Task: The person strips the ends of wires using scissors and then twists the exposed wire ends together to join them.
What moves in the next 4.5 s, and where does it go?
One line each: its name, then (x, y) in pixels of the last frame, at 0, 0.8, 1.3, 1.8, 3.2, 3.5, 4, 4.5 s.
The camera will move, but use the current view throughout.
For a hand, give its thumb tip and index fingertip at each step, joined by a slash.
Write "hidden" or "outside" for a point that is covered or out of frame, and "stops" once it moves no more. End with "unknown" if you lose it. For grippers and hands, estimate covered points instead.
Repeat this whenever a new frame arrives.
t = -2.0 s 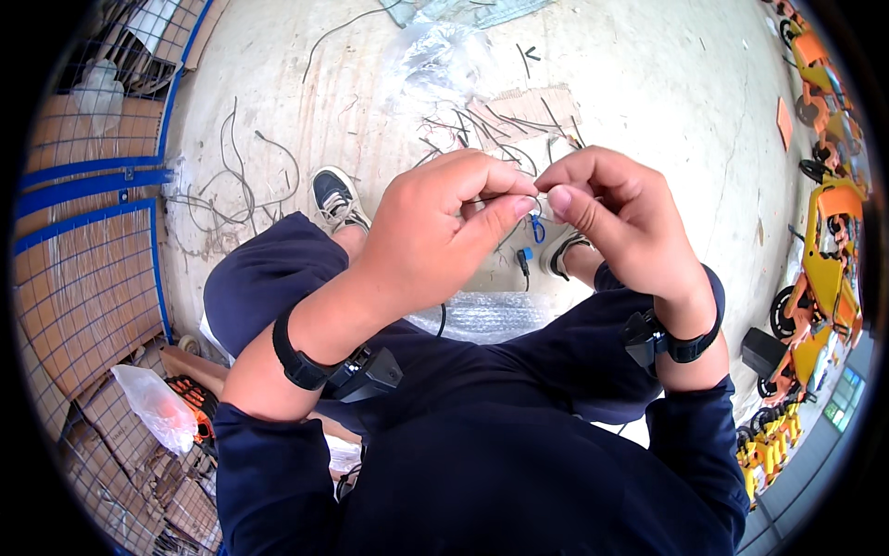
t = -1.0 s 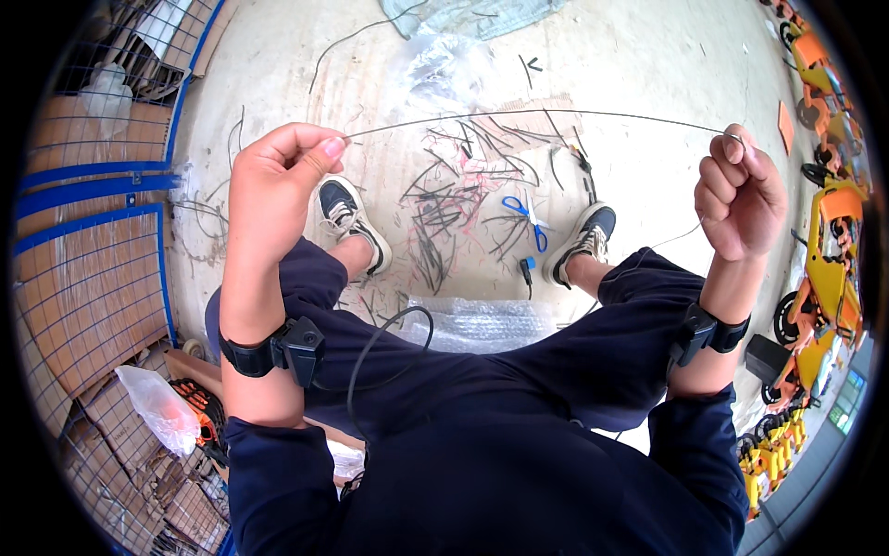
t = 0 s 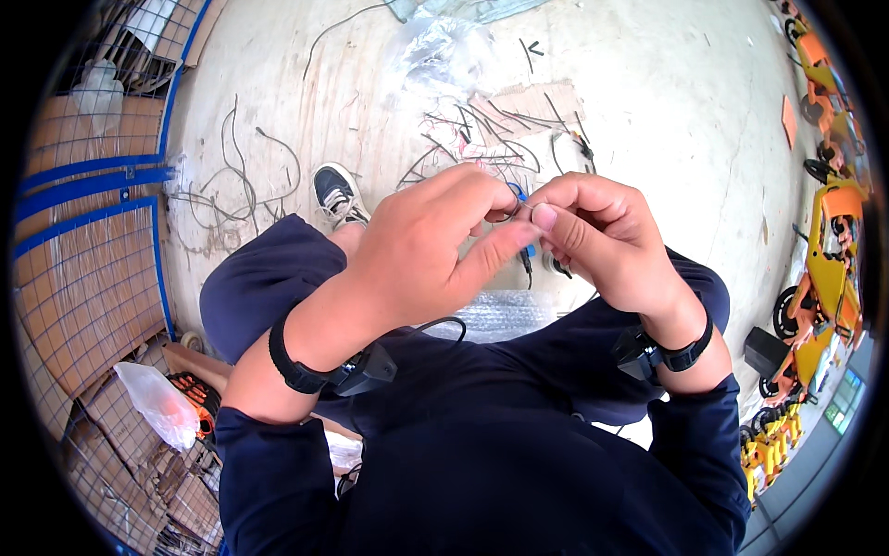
thin black wire: (532, 214) (537, 264) (543, 291) (557, 272) (545, 228) (545, 227) (546, 220) (551, 236)
left hand: (523, 234)/(505, 213) (517, 268)/(505, 289) (507, 299)/(498, 321) (498, 278)/(486, 319) (530, 230)/(502, 248) (530, 230)/(499, 238) (534, 230)/(503, 257) (520, 216)/(498, 298)
right hand: (541, 217)/(529, 221) (550, 264)/(534, 273) (581, 277)/(557, 299) (626, 250)/(594, 290) (553, 238)/(544, 246) (551, 235)/(546, 230) (551, 238)/(544, 235) (589, 213)/(563, 255)

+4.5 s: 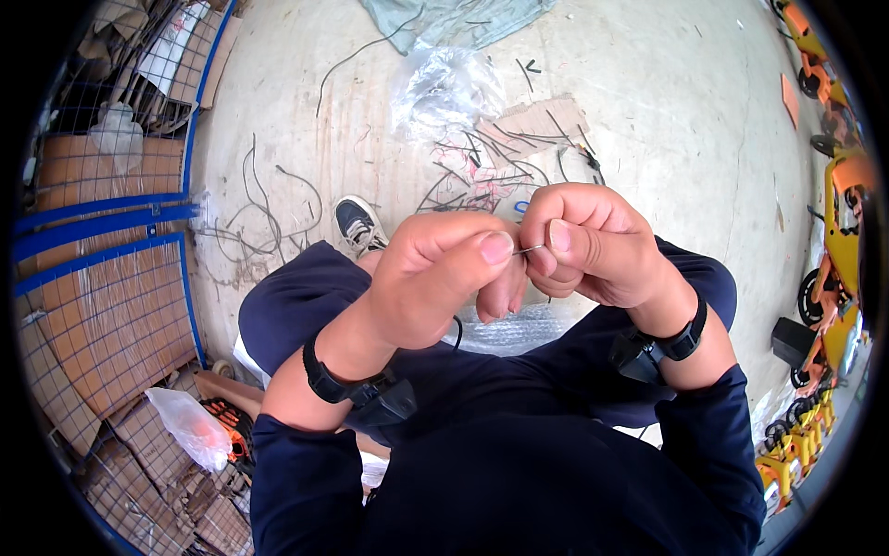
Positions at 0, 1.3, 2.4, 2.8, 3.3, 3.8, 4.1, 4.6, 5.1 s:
thin black wire: (528, 249) (521, 220) (528, 253) (526, 236) (532, 220) (510, 234) (517, 244) (533, 321) (547, 287)
left hand: (496, 235)/(489, 306) (503, 214)/(498, 238) (479, 258)/(464, 313) (452, 245)/(438, 311) (502, 247)/(495, 258) (494, 242)/(478, 249) (516, 261)/(495, 258) (518, 332)/(499, 346) (491, 331)/(465, 355)
right hand: (559, 226)/(541, 264) (546, 211)/(527, 240) (585, 211)/(556, 254) (602, 188)/(585, 240) (585, 203)/(563, 249) (528, 242)/(527, 227) (540, 244)/(535, 237) (549, 314)/(546, 323) (589, 248)/(570, 283)

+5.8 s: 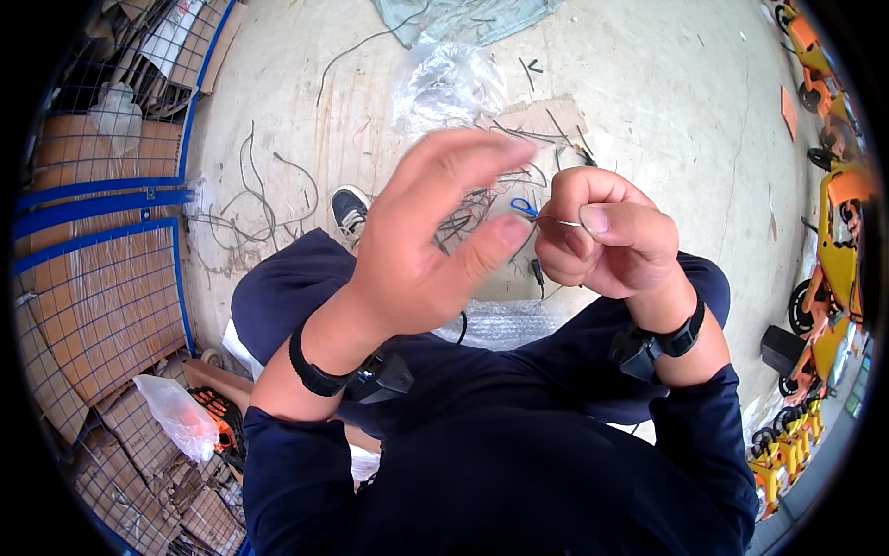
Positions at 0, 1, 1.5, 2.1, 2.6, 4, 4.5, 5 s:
thin black wire: (553, 221) (532, 211) (492, 134) (625, 190) (529, 213) (465, 158) (469, 168) (464, 166)
blue-handled scissors: (528, 210) (528, 210) (528, 210) (528, 210) (528, 210) (537, 214) (532, 216) (545, 195)
left hand: (517, 216)/(525, 160) (493, 209)/(499, 196) (369, 153)/(369, 149) (301, 118)/(299, 106) (510, 213)/(524, 189) (434, 183)/(436, 198) (442, 179)/(437, 195) (444, 179)/(462, 179)
right hand: (589, 216)/(579, 243) (550, 225)/(538, 221) (625, 150)/(610, 151) (649, 126)/(633, 130) (545, 213)/(540, 212) (539, 230)/(551, 222) (535, 225)/(542, 217) (542, 197)/(548, 196)

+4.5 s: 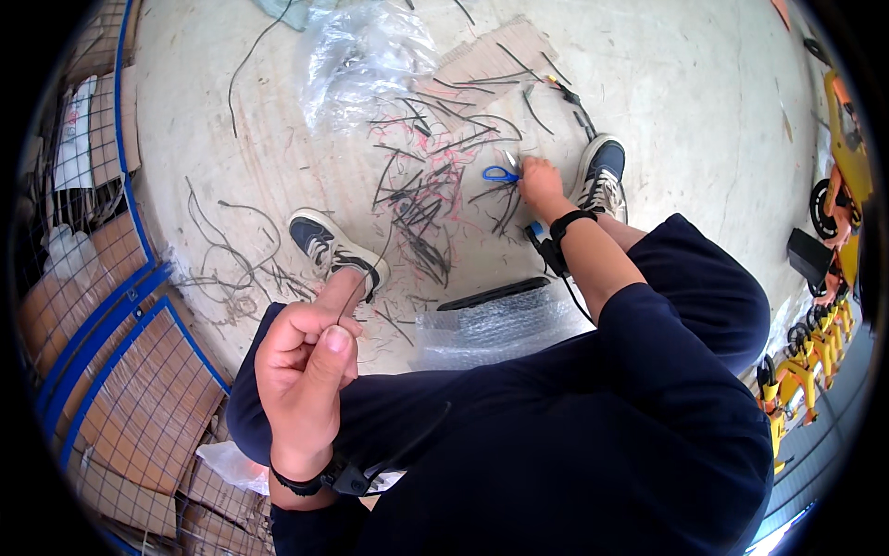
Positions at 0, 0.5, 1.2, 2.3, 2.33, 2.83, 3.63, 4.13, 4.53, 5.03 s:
thin black wire: (372, 271) (353, 304) (440, 369) (463, 397) (462, 396) (460, 396) (453, 407) (445, 377) (442, 368) (451, 370)
blue-handled scissors: (514, 177) (522, 153) (468, 439) (477, 421) (476, 421) (480, 420) (470, 431) (472, 423) (475, 420) (467, 427)
left hand: (334, 328)/(344, 330) (334, 338)/(360, 317) (415, 397)/(448, 369) (437, 404)/(470, 368) (437, 404)/(469, 369) (434, 401)/(460, 365) (421, 417)/(456, 367) (406, 405)/(439, 366) (401, 403)/(430, 364) (406, 402)/(439, 350)
right hand: (521, 180)/(527, 167) (520, 153)/(528, 148) (493, 432)/(514, 411) (487, 407)/(524, 397) (487, 408)/(525, 397) (486, 404)/(521, 395) (477, 418)/(507, 408) (473, 410)/(506, 400) (475, 407)/(508, 392) (470, 419)/(507, 407)

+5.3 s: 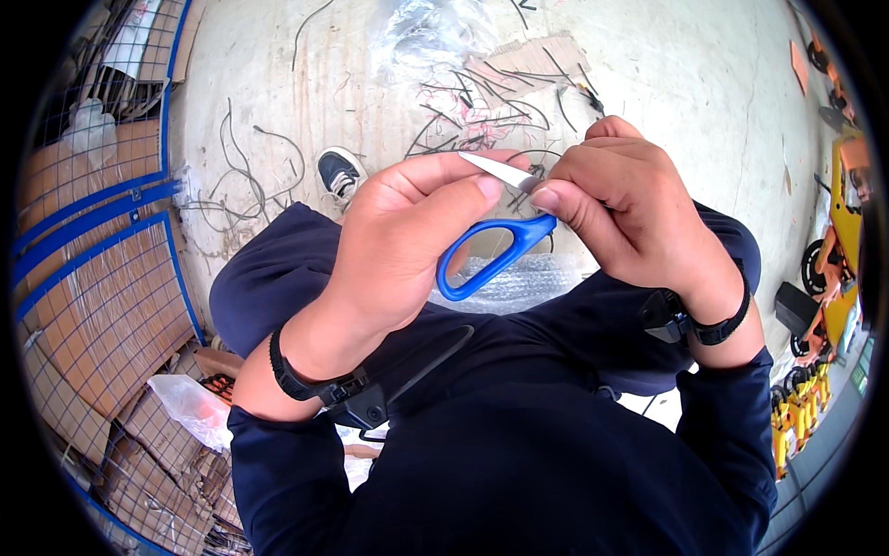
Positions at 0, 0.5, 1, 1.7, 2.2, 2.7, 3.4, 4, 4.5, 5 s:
thin black wire: (531, 152) (528, 155) (514, 146) (528, 164) (536, 171) (525, 163) (528, 145) (535, 151) (537, 150) (529, 156)
blue-handled scissors: (539, 204) (541, 206) (635, 125) (613, 144) (626, 155) (616, 142) (537, 222) (543, 209) stops
left hand: (488, 176)/(515, 162) (484, 184)/(513, 170) (461, 172)/(493, 152) (491, 172)/(509, 171) (497, 186)/(516, 168) (503, 194)/(520, 178) (493, 178)/(521, 162) (497, 187)/(517, 171) (494, 180)/(519, 158) (491, 191)/(510, 171)
right hand: (540, 199)/(567, 211) (541, 197)/(570, 210) (643, 95)/(610, 109) (546, 174)/(543, 173) (556, 176)/(562, 166) (541, 161)/(582, 165) (545, 205)/(560, 220) (546, 188)/(574, 208) (534, 197)/(559, 218) (542, 194)/(571, 214)

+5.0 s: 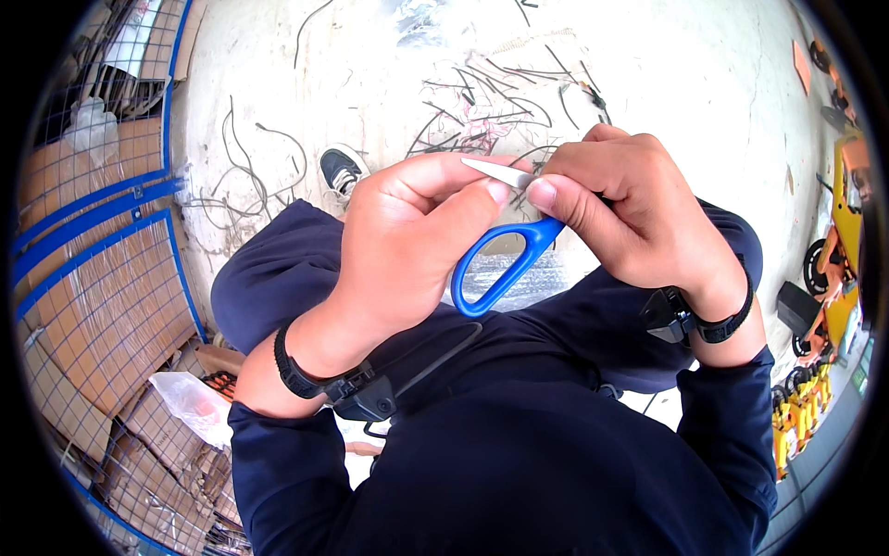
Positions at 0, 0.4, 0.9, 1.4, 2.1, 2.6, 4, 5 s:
thin black wire: (532, 150) (521, 130) (529, 149) (521, 150) (502, 134) (485, 140) (535, 197) (507, 180)
blue-handled scissors: (542, 207) (559, 206) (543, 208) (585, 158) (551, 125) (530, 139) stops
left hand: (493, 185)/(512, 166) (479, 172)/(505, 150) (495, 185)/(517, 169) (478, 183)/(501, 165) (462, 156)/(493, 144) (454, 166)/(473, 144) (503, 210)/(515, 204) (475, 192)/(478, 179)
right hand: (544, 188)/(574, 209) (557, 186)/(576, 204) (539, 186)/(571, 206) (584, 130)/(593, 171) (560, 133)/(567, 124) (507, 92)/(514, 84) (562, 187)/(559, 164) (525, 184)/(525, 160)

